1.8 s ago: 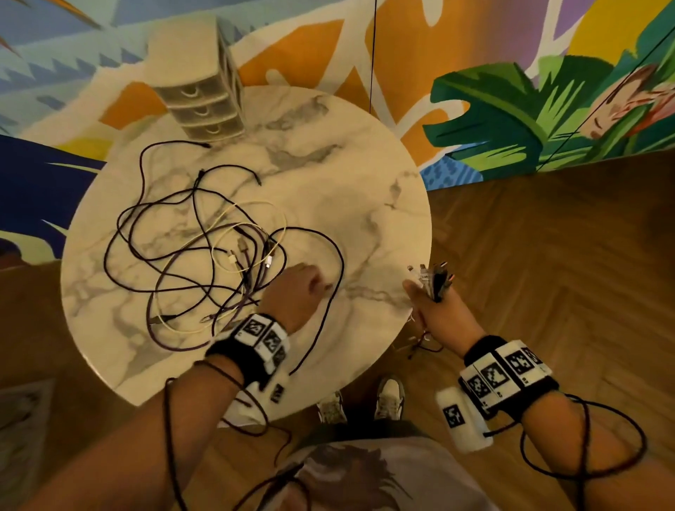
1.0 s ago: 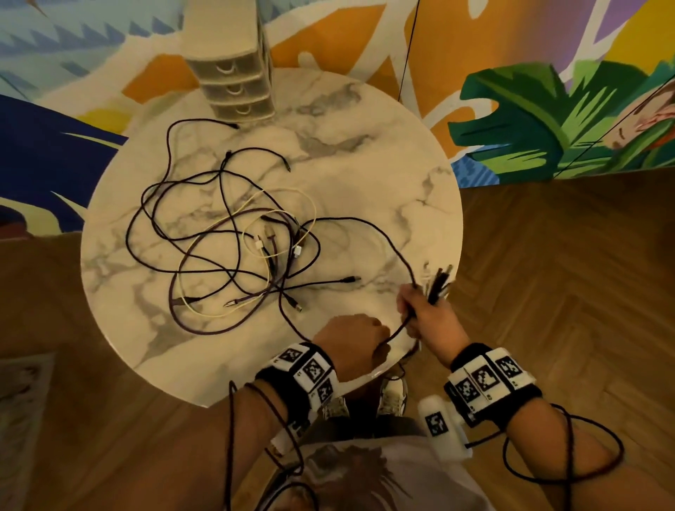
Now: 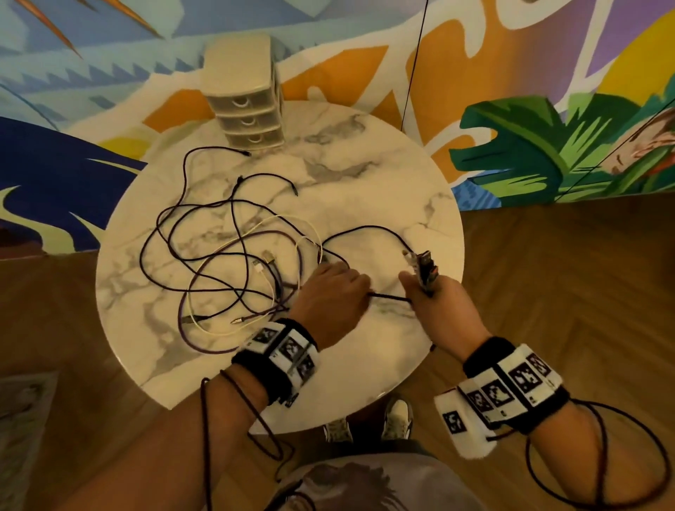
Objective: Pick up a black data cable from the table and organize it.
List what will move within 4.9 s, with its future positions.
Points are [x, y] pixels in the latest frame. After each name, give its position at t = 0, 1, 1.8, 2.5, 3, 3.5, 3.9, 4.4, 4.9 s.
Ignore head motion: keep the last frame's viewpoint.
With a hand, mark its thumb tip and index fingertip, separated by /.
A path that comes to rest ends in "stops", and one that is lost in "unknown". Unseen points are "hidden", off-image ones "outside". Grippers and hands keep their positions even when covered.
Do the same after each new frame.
bundle of black and white cables: [424, 274] [493, 286] [576, 257] [530, 244] [637, 235] [571, 237] [642, 228] [531, 263] [593, 228]
black data cable: [388, 297] [458, 267] [470, 287] [484, 318] [476, 293] [492, 278] [514, 257] [463, 227] [439, 250]
left hand: [369, 295]/[356, 297] [438, 240]/[446, 268] [455, 230]/[453, 236] [516, 227]/[521, 228] [468, 353]/[456, 361] [507, 210]/[489, 218] [482, 287]/[478, 294] [442, 237]/[430, 236] [353, 266]/[348, 267]
right hand: [401, 273]/[414, 307] [479, 284]/[481, 310] [546, 232]/[510, 243] [481, 236]/[487, 268] [596, 212]/[554, 228] [529, 213]/[505, 254] [596, 199]/[571, 198] [498, 239]/[466, 260] [554, 206]/[514, 227]

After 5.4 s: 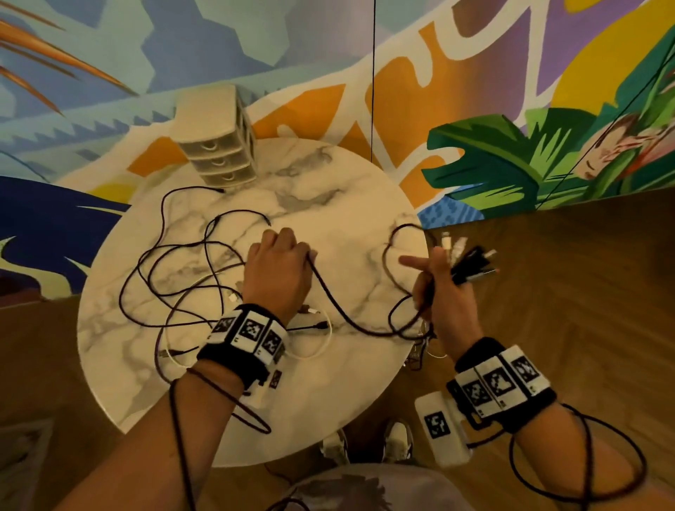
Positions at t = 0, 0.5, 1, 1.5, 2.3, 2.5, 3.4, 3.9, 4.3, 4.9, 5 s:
bundle of black and white cables: [464, 266] [495, 256] [452, 231] [442, 249] [474, 231] [472, 222] [646, 274] outside outside [604, 151] [597, 189]
black data cable: [364, 330] [357, 233] [364, 271] [353, 241] [346, 256] [341, 248] [545, 294] [528, 369] hidden hidden hidden
left hand: [309, 256]/[299, 261] [323, 218]/[303, 227] [317, 288]/[312, 293] [311, 243]/[298, 251] [255, 250]/[254, 256] [245, 267]/[243, 266] [565, 314]/[542, 312] [477, 319]/[461, 305] outside outside/[647, 163] outside/[654, 181]
right hand: [444, 246]/[403, 257] [458, 225]/[443, 265] [420, 219]/[387, 241] [417, 231]/[378, 260] [444, 211]/[402, 228] [441, 201]/[403, 230] [601, 243]/[551, 275] outside outside [539, 342]/[557, 365] [542, 335]/[553, 360]

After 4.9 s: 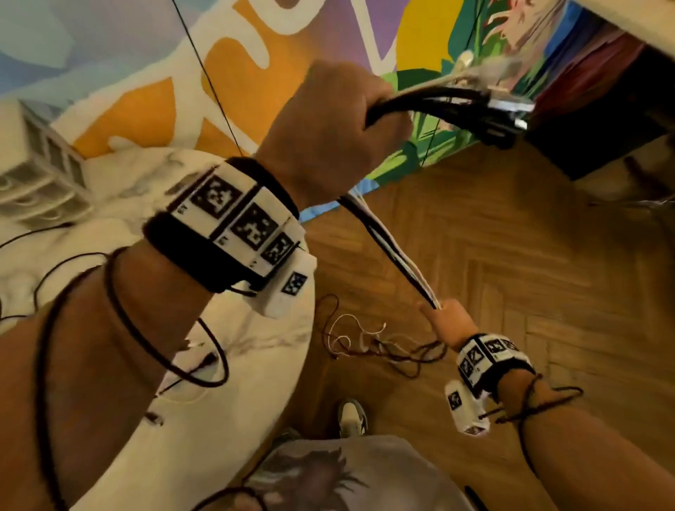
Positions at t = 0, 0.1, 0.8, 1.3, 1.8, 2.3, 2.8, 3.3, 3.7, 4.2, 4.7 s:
bundle of black and white cables: [390, 116] [398, 154] [403, 220] [395, 126] [398, 158] [391, 203] [355, 194] [366, 224] [380, 202] [351, 240] [325, 273]
left hand: [408, 95]/[370, 134] [421, 132]/[377, 153] [425, 228]/[388, 249] [412, 120]/[391, 147] [412, 156]/[403, 159] [389, 208]/[387, 217] [373, 204]/[357, 217] [364, 242]/[376, 238] [373, 245]/[376, 226] [396, 233]/[383, 218] [294, 275]/[298, 254]
right hand: [415, 302]/[430, 321] [417, 295]/[427, 316] [367, 252]/[368, 252] [405, 303]/[410, 317] [414, 288]/[427, 287] [402, 225]/[401, 247] [389, 244]/[381, 221] [346, 249]/[315, 226] [336, 183]/[344, 229] unknown

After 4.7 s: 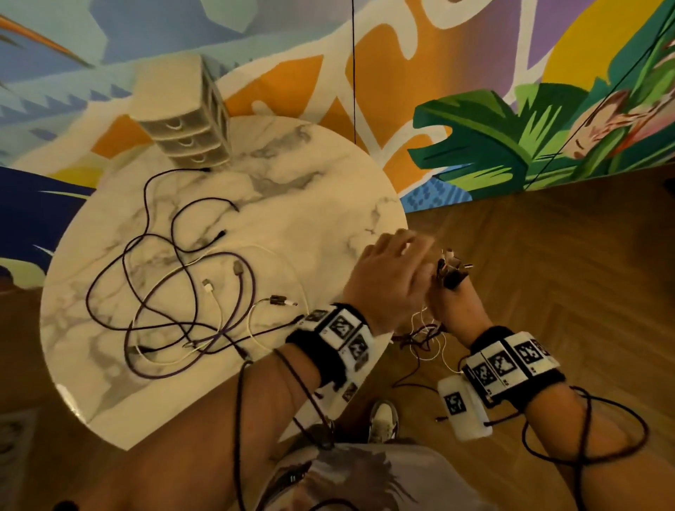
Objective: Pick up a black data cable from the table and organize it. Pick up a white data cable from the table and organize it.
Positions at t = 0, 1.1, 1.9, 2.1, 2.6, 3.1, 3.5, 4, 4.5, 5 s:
bundle of black and white cables: [449, 274] [357, 281] [326, 317] [363, 244] [412, 220] [307, 254] [325, 261] [329, 249] [294, 232] [275, 237]
white data cable: [251, 303] [268, 298] [246, 252] [308, 284] [249, 271] [307, 296] [275, 268] [288, 284] [295, 296] [280, 301]
thin black cable: [139, 244] [139, 244] [139, 244] [139, 244] [139, 244] [139, 244] [139, 244] [139, 244] [139, 244] [162, 256]
left hand: [426, 267]/[430, 248] [330, 361]/[338, 351] [199, 186]/[227, 190] [286, 248]/[293, 272] [225, 206]/[242, 221] [323, 310]/[318, 307] [246, 256]/[263, 246] [231, 240]/[255, 262] [291, 293]/[292, 294] [254, 254]/[263, 261]
right hand: [412, 268]/[422, 288] [330, 286]/[329, 301] [303, 329]/[303, 346] [333, 249]/[312, 250] [385, 228]/[374, 221] [284, 274]/[297, 281] [301, 275]/[305, 291] [303, 254]/[312, 270] [274, 247]/[279, 267] [253, 252]/[264, 274]

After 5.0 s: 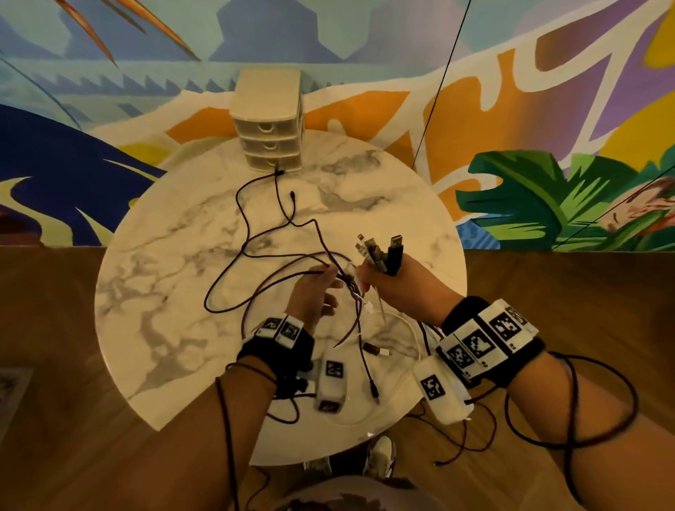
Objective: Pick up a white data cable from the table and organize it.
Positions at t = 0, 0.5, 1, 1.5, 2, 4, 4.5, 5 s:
bundle of black and white cables: [384, 258] [446, 203] [410, 234] [505, 289] [557, 240] [525, 255] [551, 275] [543, 287]
white data cable: [385, 321] [380, 279] [376, 306] [400, 318] [425, 332] [444, 371] [419, 341] [441, 334]
left hand: [334, 267]/[340, 275] [285, 276]/[282, 277] [361, 246]/[356, 236] [357, 255]/[359, 263] [441, 249]/[448, 240] [573, 257]/[548, 252] [367, 361]/[344, 378] [420, 311]/[409, 329]
right hand: [358, 268]/[367, 291] [412, 194]/[402, 218] [377, 232]/[375, 260] [480, 284]/[473, 302] [523, 225]/[498, 226] [469, 263]/[458, 261] [513, 263]/[475, 270] [508, 278]/[502, 322]

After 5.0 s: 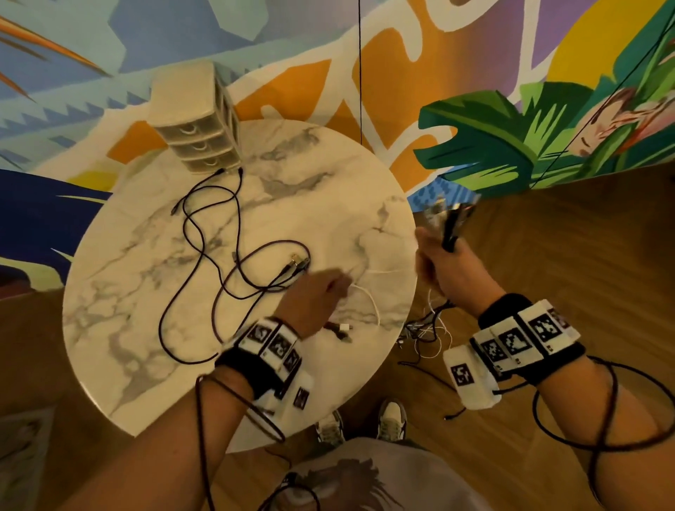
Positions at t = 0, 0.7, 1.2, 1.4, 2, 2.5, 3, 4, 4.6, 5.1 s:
bundle of black and white cables: [449, 229] [629, 230] [671, 238] [674, 242] [629, 253] [671, 260] [603, 186] [587, 252] [560, 177] [503, 141]
white data cable: [367, 295] [499, 163] [527, 190] [493, 252] [553, 267] [508, 346] hidden hidden hidden hidden
left hand: [348, 277]/[342, 296] [416, 176]/[412, 204] [447, 209]/[460, 228] [445, 298]/[438, 314] [532, 291]/[535, 301] [599, 313]/[611, 274] [638, 202]/[614, 218] [603, 261]/[558, 282] [622, 183]/[605, 197] [564, 134]/[544, 154]
right hand: [417, 227]/[418, 271] [591, 209]/[546, 226] [622, 216]/[586, 236] [630, 222]/[581, 242] [587, 239]/[542, 260] [629, 232]/[578, 252] [513, 280]/[537, 301] [538, 274]/[562, 293] [502, 326]/[506, 344] [528, 294]/[516, 315]

